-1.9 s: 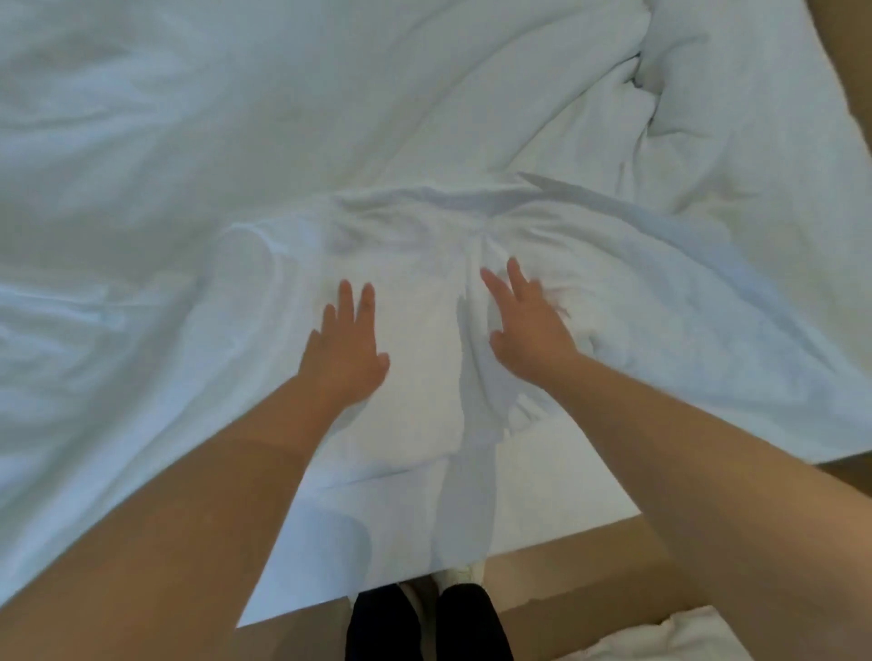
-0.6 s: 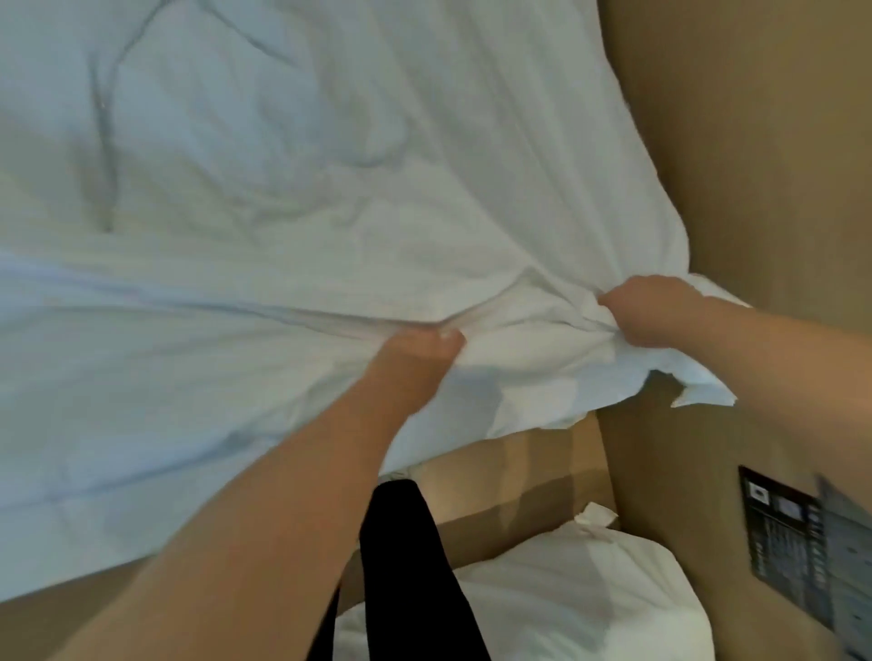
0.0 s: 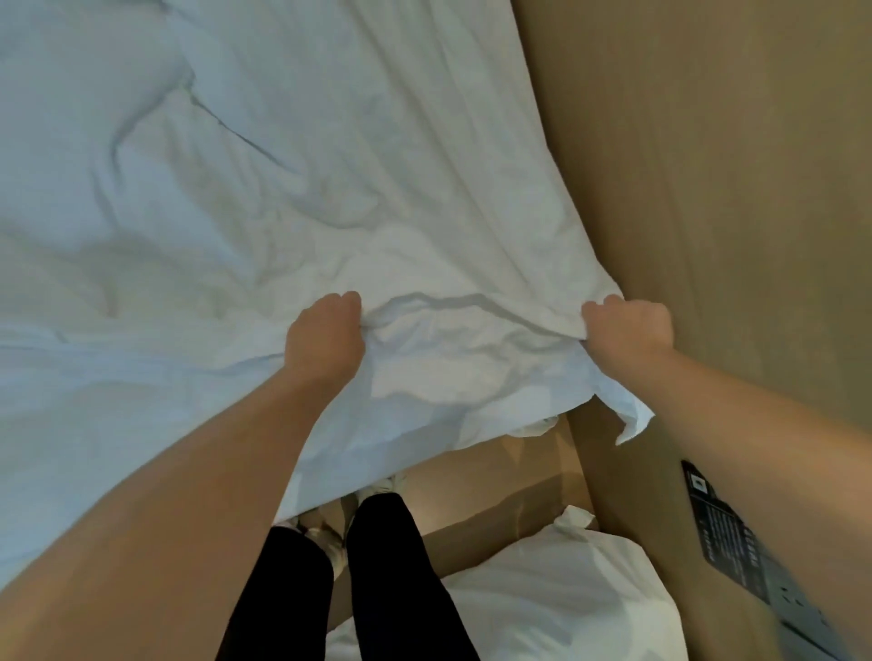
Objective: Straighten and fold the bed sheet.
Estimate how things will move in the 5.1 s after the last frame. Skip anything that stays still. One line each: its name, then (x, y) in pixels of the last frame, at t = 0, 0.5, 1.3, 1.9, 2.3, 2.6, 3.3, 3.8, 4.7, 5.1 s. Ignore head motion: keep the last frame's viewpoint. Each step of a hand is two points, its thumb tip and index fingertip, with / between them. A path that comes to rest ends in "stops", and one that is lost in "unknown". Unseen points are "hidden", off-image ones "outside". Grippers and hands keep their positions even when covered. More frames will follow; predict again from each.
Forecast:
white duvet sheet: (313, 259) (179, 80) (240, 198) (239, 142) (253, 50) (322, 3) (238, 21) outside (194, 42) (206, 145)
left hand: (339, 322)/(347, 318) (260, 180)/(218, 74) (342, 337)/(359, 311) outside outside outside outside outside (253, 67)/(244, 65) (269, 188)/(258, 149)
right hand: (603, 330)/(595, 317) (449, 117)/(406, 31) (489, 328)/(486, 327) outside outside outside outside outside (333, 40)/(340, 43) (474, 140)/(465, 154)

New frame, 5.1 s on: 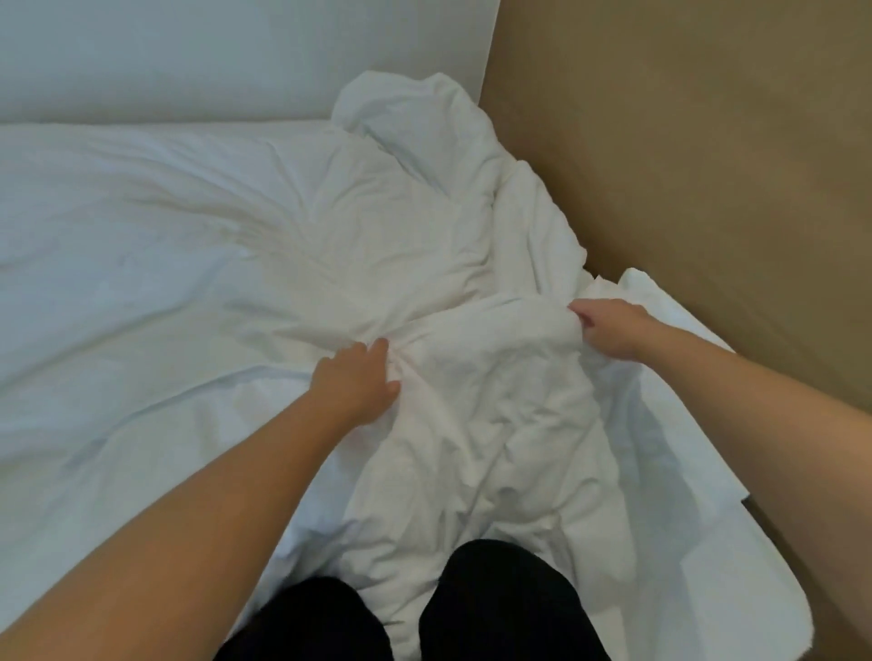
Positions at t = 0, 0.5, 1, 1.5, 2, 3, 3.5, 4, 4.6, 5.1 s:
white duvet sheet: (341, 341) (412, 363) (426, 328) (415, 352) (420, 381) (468, 378) (406, 382) (222, 409) (180, 350) (137, 365)
left hand: (392, 375)/(383, 343) (355, 301)/(337, 262) (392, 352)/(370, 317) (482, 444)/(449, 387) (569, 592)/(556, 464) (601, 522)/(578, 448) (472, 482)/(455, 417) (57, 470)/(45, 414) outside (21, 431)/(2, 396)
right hand: (586, 321)/(575, 334) (545, 271)/(550, 234) (505, 320)/(514, 292) (652, 411)/(647, 399) (718, 401)/(698, 390) (860, 406)/(859, 416) (538, 451)/(539, 400) (317, 375)/(302, 338) (323, 278)/(326, 266) (232, 344)/(246, 308)

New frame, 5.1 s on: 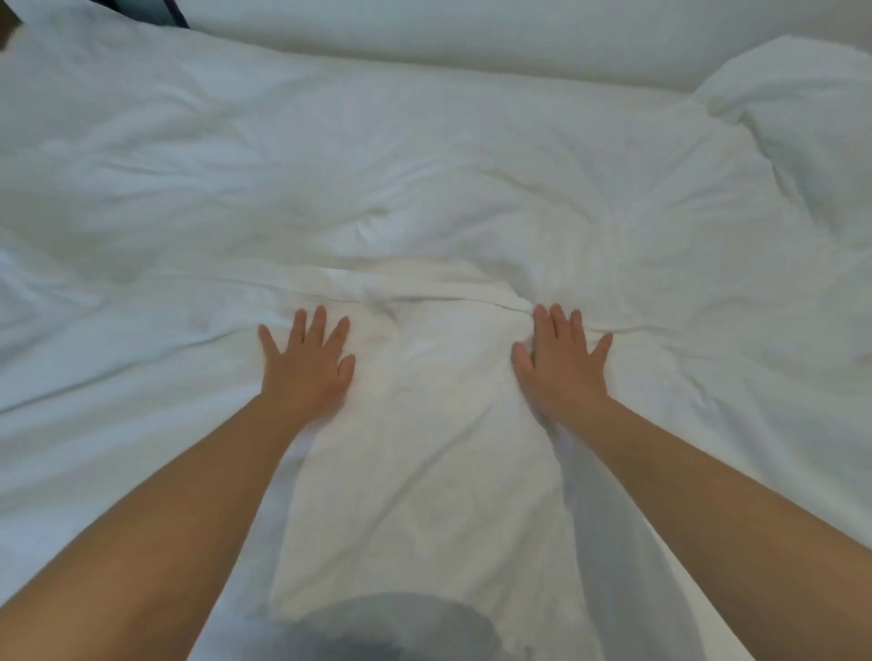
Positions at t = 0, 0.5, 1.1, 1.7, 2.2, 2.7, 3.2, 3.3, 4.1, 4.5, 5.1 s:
white duvet sheet: (436, 327) (227, 304) (149, 261) (64, 231) (88, 217) (190, 179) (259, 159) (259, 159) (144, 213) outside outside
left hand: (347, 349)/(342, 312) (68, 291)/(104, 274) (67, 233)/(59, 204) outside outside (151, 116)/(137, 87) (217, 56)/(215, 35) (218, 54)/(217, 37) (98, 178)/(96, 165) outside outside
right hand: (521, 343)/(541, 306) (208, 288)/(235, 269) (173, 265)/(200, 238) (42, 228)/(81, 218) (99, 206)/(116, 185) (200, 123)/(222, 99) (264, 63)/(283, 44) (268, 61)/(286, 45) (182, 179)/(184, 181) outside outside/(3, 363)

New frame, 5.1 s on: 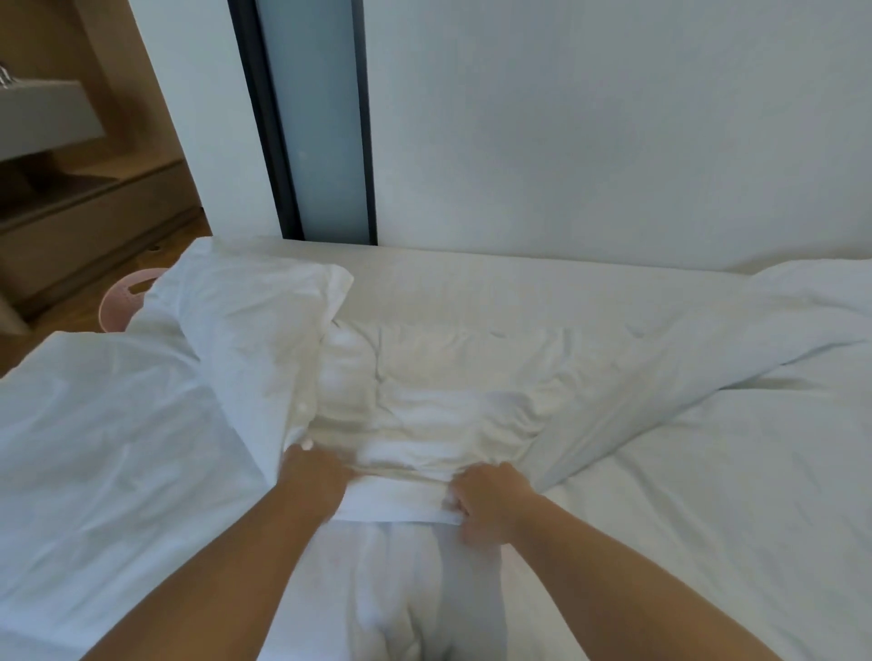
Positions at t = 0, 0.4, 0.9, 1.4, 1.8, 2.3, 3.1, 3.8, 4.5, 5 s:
white duvet sheet: (436, 477) (412, 438) (385, 407) (343, 459) (450, 460) (618, 459) (785, 501) (792, 481) outside outside
left hand: (329, 484)/(348, 460) (324, 393)/(325, 365) (295, 361)/(299, 342) (93, 482)/(27, 500) (398, 452)/(391, 438) (622, 440)/(615, 414) (806, 601)/(783, 519) (839, 643)/(813, 543) outside outside
right hand: (464, 521)/(461, 501) (394, 450)/(405, 394) (377, 450)/(396, 394) (332, 468)/(347, 441) (513, 445)/(511, 447) (707, 393)/(694, 388) outside outside outside outside

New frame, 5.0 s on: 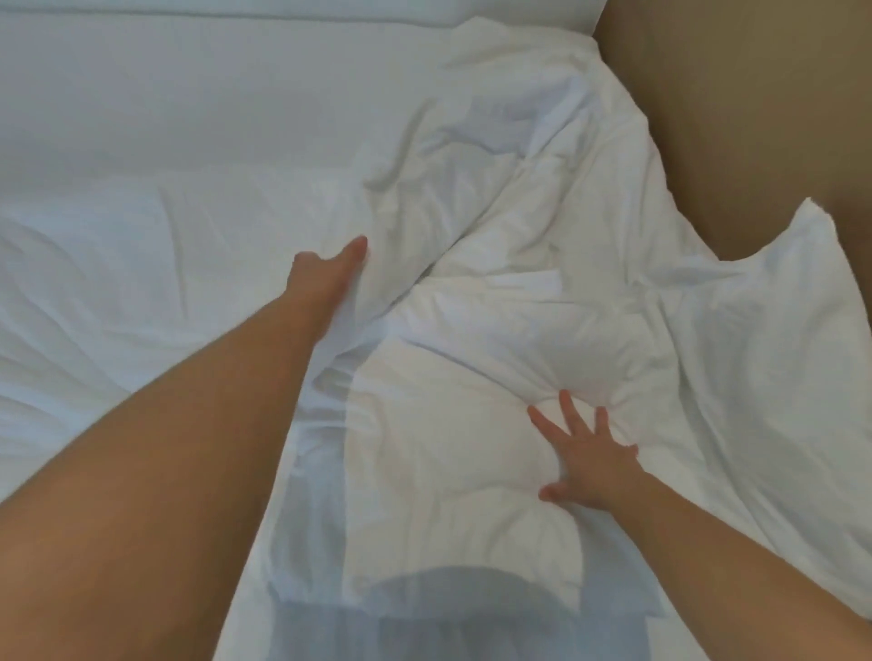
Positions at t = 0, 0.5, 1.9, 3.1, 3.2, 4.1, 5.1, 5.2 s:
white duvet sheet: (436, 368) (459, 349) (445, 387) (635, 402) (648, 403) (546, 362) (566, 336) (574, 341)
left hand: (369, 241)/(335, 251) (466, 431)/(513, 392) (489, 564)/(499, 487) (696, 610)/(690, 518) (682, 572)/(671, 489) (524, 300)/(479, 239) (588, 288)/(576, 242) (571, 301)/(552, 258)
right hand: (535, 493)/(532, 406) (506, 250)/(587, 207) (666, 377)/(653, 367) outside outside (650, 276)/(636, 211) (799, 176)/(811, 158) (817, 167)/(832, 151)

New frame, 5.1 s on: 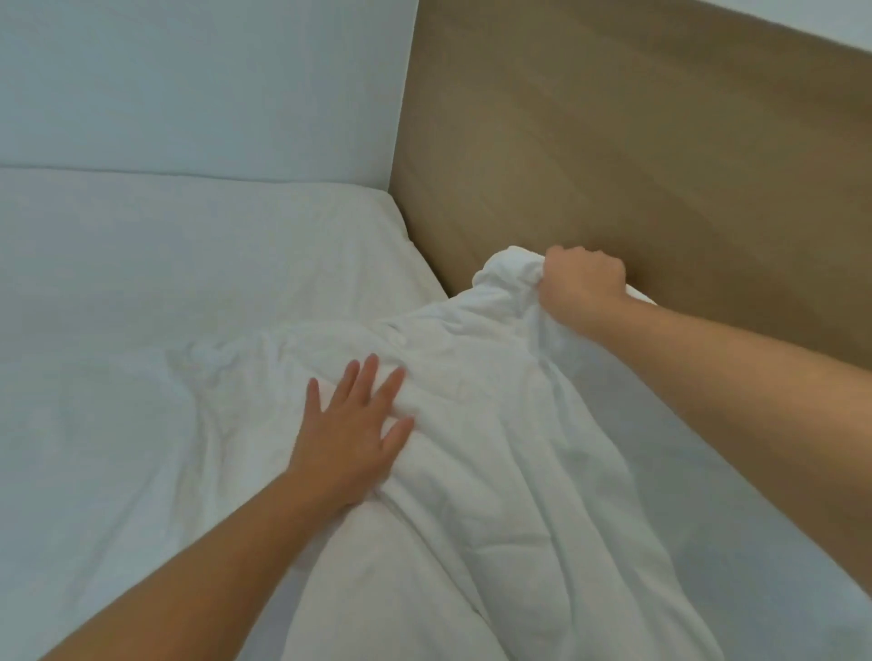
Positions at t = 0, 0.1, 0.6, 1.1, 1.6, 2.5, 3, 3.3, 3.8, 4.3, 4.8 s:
white duvet sheet: (395, 477) (405, 482) (328, 555) (374, 587) (315, 596) outside outside outside hidden hidden hidden
left hand: (403, 414)/(385, 364) (390, 433)/(365, 385) outside outside outside outside unknown
right hand: (557, 278)/(561, 263) (566, 269)/(571, 256) (743, 575)/(785, 548) (756, 658)/(747, 640) (797, 637)/outside outside outside outside unknown

